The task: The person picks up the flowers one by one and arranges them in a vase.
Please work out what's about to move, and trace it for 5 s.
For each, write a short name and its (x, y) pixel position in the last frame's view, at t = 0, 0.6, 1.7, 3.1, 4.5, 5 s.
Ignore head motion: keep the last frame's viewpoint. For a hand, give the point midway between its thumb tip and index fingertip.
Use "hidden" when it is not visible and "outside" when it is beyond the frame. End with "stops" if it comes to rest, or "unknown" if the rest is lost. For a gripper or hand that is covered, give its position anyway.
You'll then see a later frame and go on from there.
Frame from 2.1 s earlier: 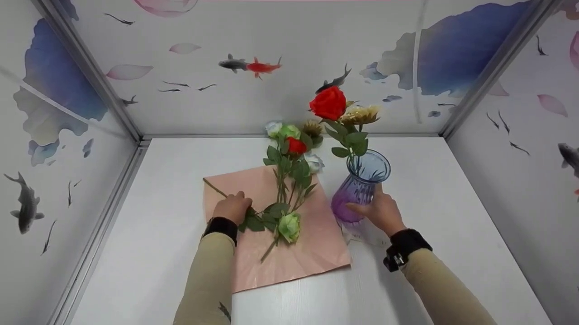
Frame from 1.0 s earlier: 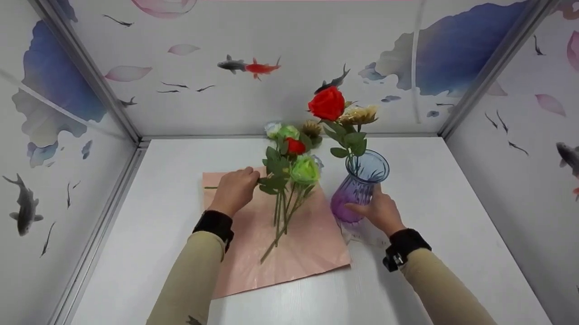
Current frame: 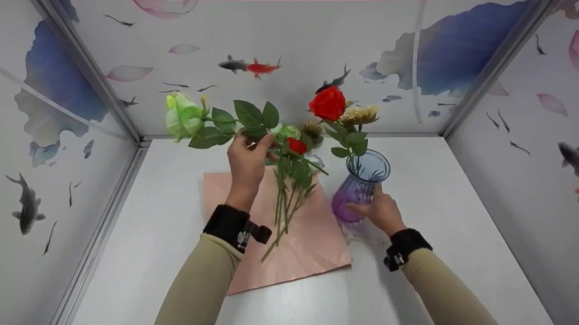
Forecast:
light green rose with broad leaves: (237, 129) (264, 126) (307, 134) (322, 128) stops
left hand: (274, 134) (301, 131) (348, 150) (350, 163) (295, 189) (282, 205)

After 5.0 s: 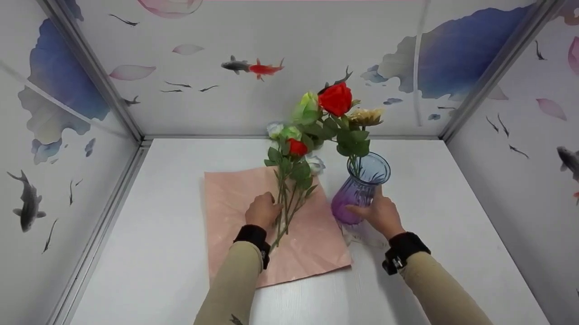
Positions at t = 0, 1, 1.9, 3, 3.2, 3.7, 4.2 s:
light green long-stemmed rose: (285, 172) (276, 166) (257, 164) (270, 112) (299, 100) (347, 97) (387, 87)
left hand: (282, 206) (273, 209) (248, 225) (289, 201) (303, 196) (339, 192) (360, 180)

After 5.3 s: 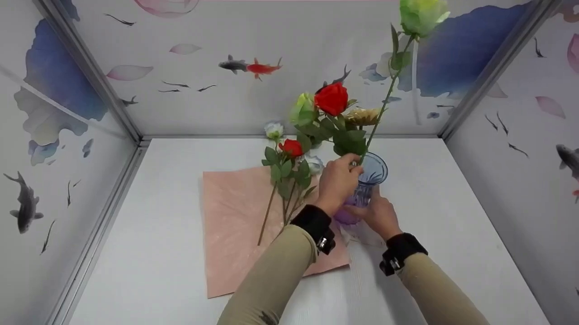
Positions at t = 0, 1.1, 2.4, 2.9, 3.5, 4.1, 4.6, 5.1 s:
light green long-stemmed rose: (394, 78) (311, 113) (351, 145) (345, 144) (344, 137) (343, 147) stops
left hand: (365, 164) (369, 162) (359, 160) (352, 150) (349, 162) (349, 169) (330, 179) (308, 184)

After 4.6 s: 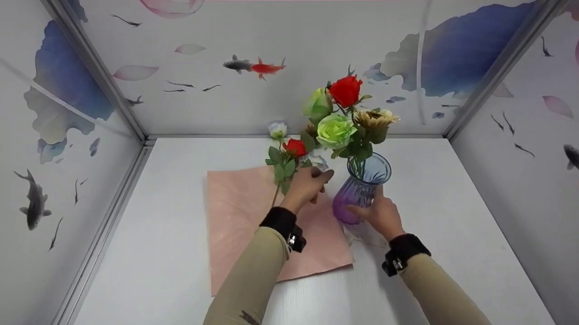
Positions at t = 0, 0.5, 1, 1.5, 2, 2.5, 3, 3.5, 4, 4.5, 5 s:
red rose: (282, 175) (282, 175) (282, 175) (282, 175) (282, 175) (285, 176) (282, 176) (273, 159) (264, 151) (263, 150) (267, 155)
left hand: (333, 178) (311, 184) (298, 192) (297, 201) (288, 196) (283, 192) (283, 192) (279, 174) (284, 164) (294, 162) (305, 163)

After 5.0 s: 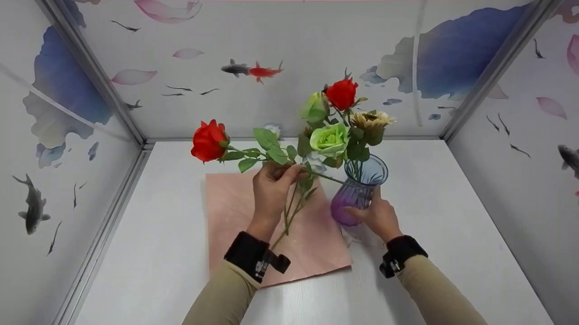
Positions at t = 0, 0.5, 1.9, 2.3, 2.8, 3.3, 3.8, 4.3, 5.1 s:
red rose: (264, 157) (267, 152) (309, 140) (315, 142) (318, 134) stops
left hand: (303, 166) (306, 160) (343, 160) (346, 162) (345, 158) (350, 154) (351, 163) (343, 175) (284, 213)

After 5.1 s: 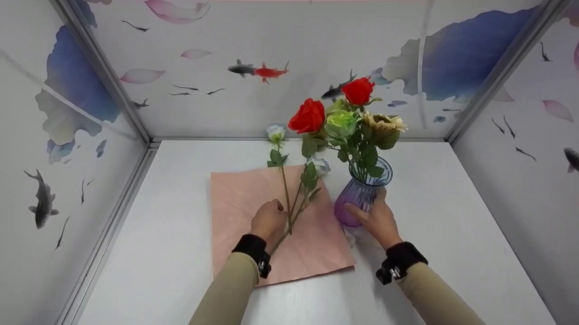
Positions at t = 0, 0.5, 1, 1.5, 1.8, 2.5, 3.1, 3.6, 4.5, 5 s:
pale blue-white flower: (284, 176) (284, 176) (284, 176) (283, 175) (277, 175) (275, 174) (274, 157) (265, 155) (262, 158) (263, 151)
left hand: (289, 212) (290, 205) (298, 200) (299, 206) (293, 209) (286, 192) (286, 184) (293, 193) (299, 194) (304, 190)

